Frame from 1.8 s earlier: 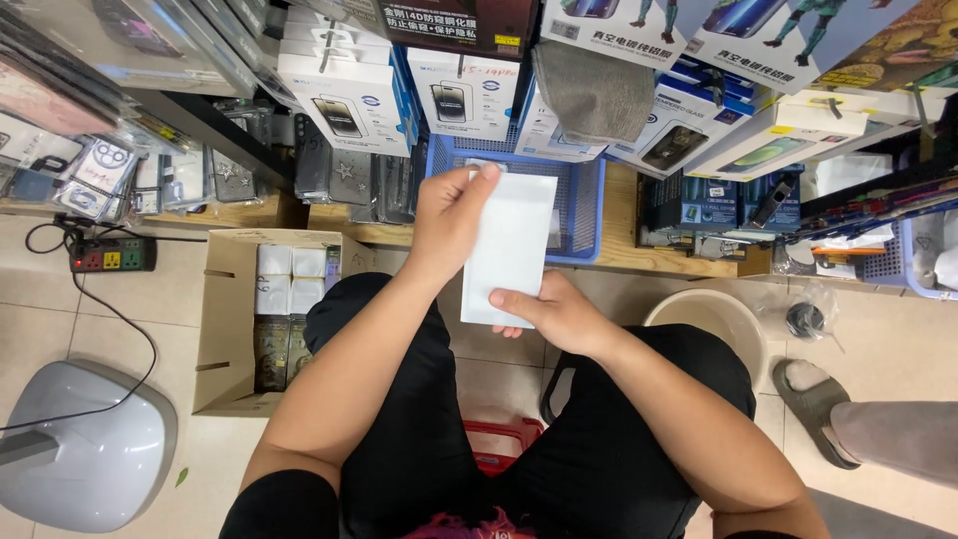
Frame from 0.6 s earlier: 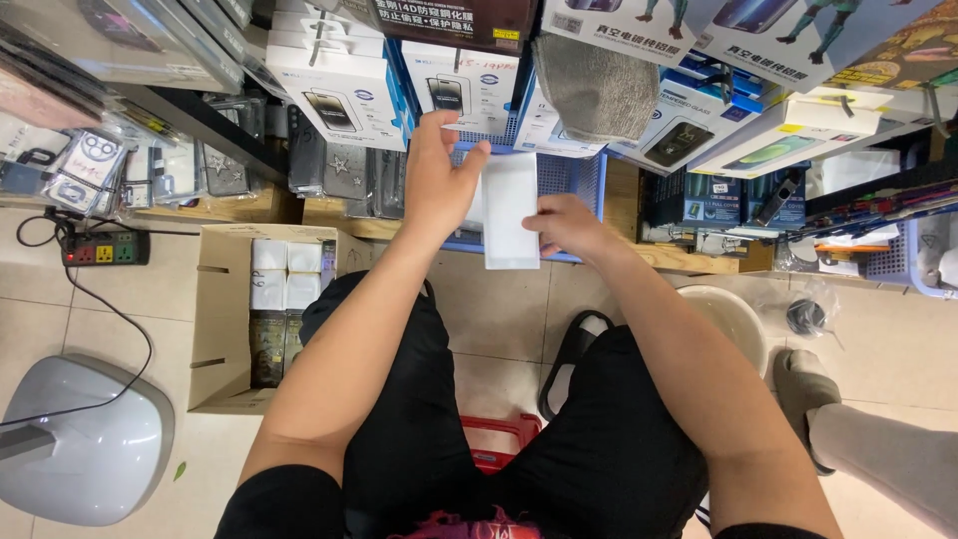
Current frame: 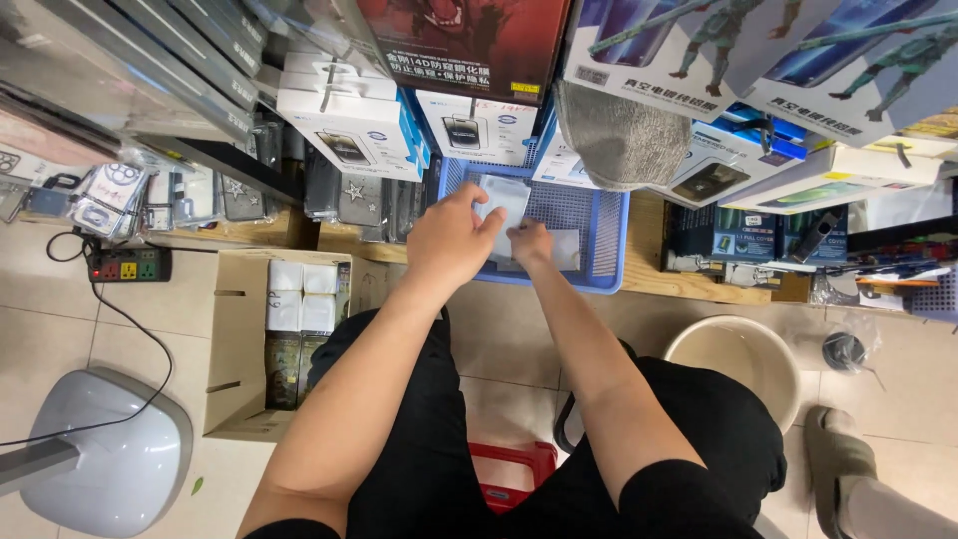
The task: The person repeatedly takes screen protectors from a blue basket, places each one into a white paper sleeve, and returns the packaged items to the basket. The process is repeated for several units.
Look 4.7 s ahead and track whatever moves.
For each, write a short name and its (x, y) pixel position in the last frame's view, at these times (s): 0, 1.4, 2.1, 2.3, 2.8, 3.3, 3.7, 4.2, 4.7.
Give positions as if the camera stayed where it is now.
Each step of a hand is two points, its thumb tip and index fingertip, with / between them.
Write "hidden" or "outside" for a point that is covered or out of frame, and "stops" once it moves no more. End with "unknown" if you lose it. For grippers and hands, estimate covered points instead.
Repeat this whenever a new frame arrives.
stack of white paper sleeves: hidden (505, 218) (433, 412) (445, 425) (552, 369) (507, 350) (509, 330) (485, 341) (492, 339)
left hand: (501, 211)/(483, 203) (494, 220)/(477, 209) (434, 390)/(404, 337) (454, 401)/(426, 366) (536, 307)/(567, 255) (532, 308)/(560, 244) (523, 288)/(519, 228) (505, 289)/(507, 234) (500, 290)/(510, 233)
right hand: (511, 230)/(518, 226) (507, 232)/(527, 225) (429, 394)/(417, 351) (436, 398)/(442, 365) (517, 353)/(512, 304) (507, 349)/(497, 346) (523, 348)/(501, 346) (525, 347)/(499, 355) (540, 338)/(511, 344)

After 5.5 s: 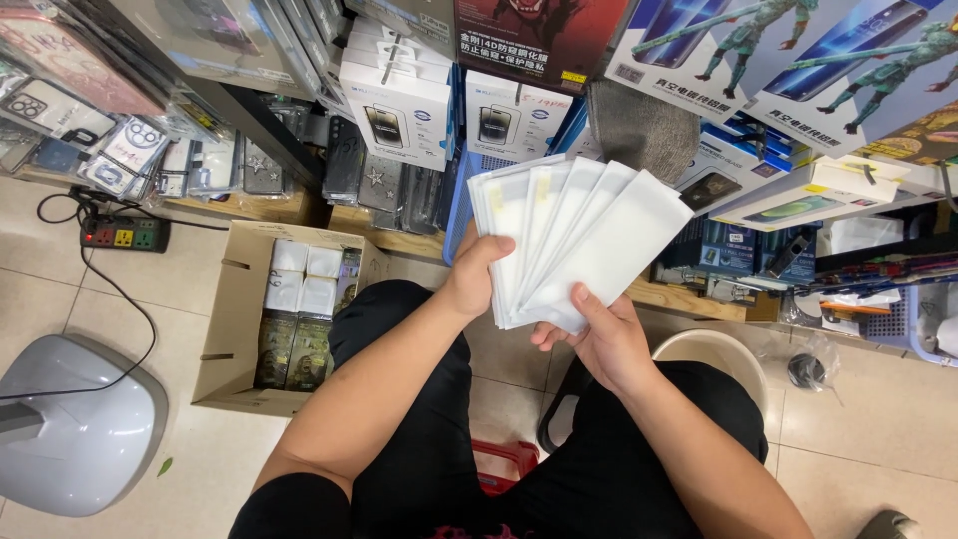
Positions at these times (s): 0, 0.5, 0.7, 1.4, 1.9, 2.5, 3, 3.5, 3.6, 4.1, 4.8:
stack of white paper sleeves: (566, 243) (570, 238) (570, 238) (572, 230) (573, 225) (576, 221) (577, 212) (585, 208) (587, 204) (624, 198) (464, 356)
left hand: (528, 229)/(542, 188) (538, 224)/(538, 192) (529, 222)/(532, 187) (529, 217)/(516, 175) (533, 203)/(512, 179) (516, 207)/(512, 169) (516, 204)/(506, 172) (510, 200)/(516, 176) (497, 202)/(517, 175) (492, 207)/(506, 167) (469, 375)/(444, 332)
right hand: (577, 285)/(544, 294) (583, 282)/(553, 289) (583, 284)/(554, 288) (593, 277)/(561, 281) (597, 273)/(564, 275) (606, 266)/(571, 273) (616, 264)/(580, 269) (625, 258)/(590, 246) (634, 253)/(598, 239) (636, 252)/(619, 232) (469, 372)/(484, 328)

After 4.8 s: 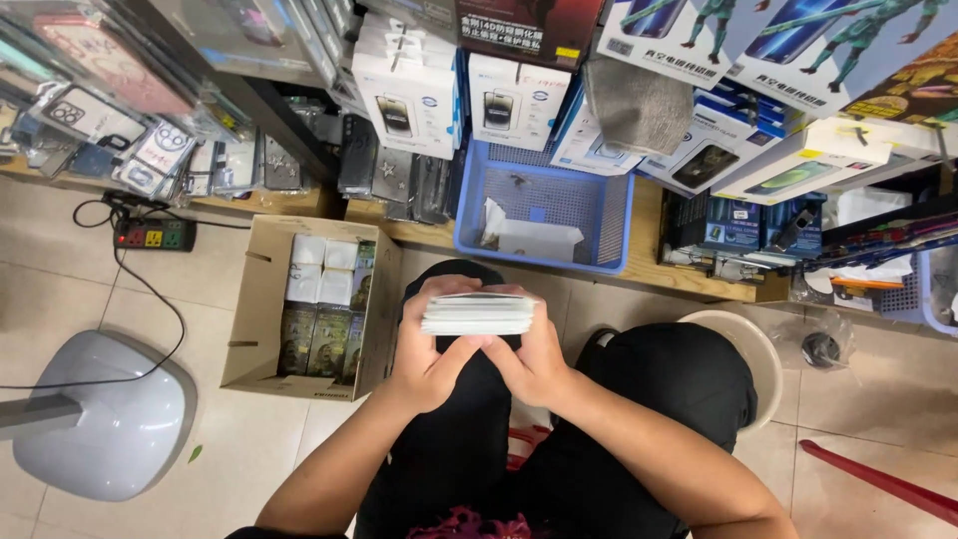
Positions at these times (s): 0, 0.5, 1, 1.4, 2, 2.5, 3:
stack of white paper sleeves: (477, 313) (483, 386) (451, 350) (389, 306) (387, 281) (385, 287) (419, 301)
left hand: (483, 329)/(459, 287) (455, 409)/(457, 353) (441, 386)/(441, 329) (368, 317)/(418, 252) (368, 289)/(422, 246) (367, 295)/(423, 250) (403, 318)/(457, 241)
right hand: (483, 331)/(496, 290) (444, 389)/(456, 350) (437, 385)/(449, 363) (519, 238)/(524, 256) (497, 237)/(495, 242) (516, 247)/(516, 253) (515, 224)/(515, 222)

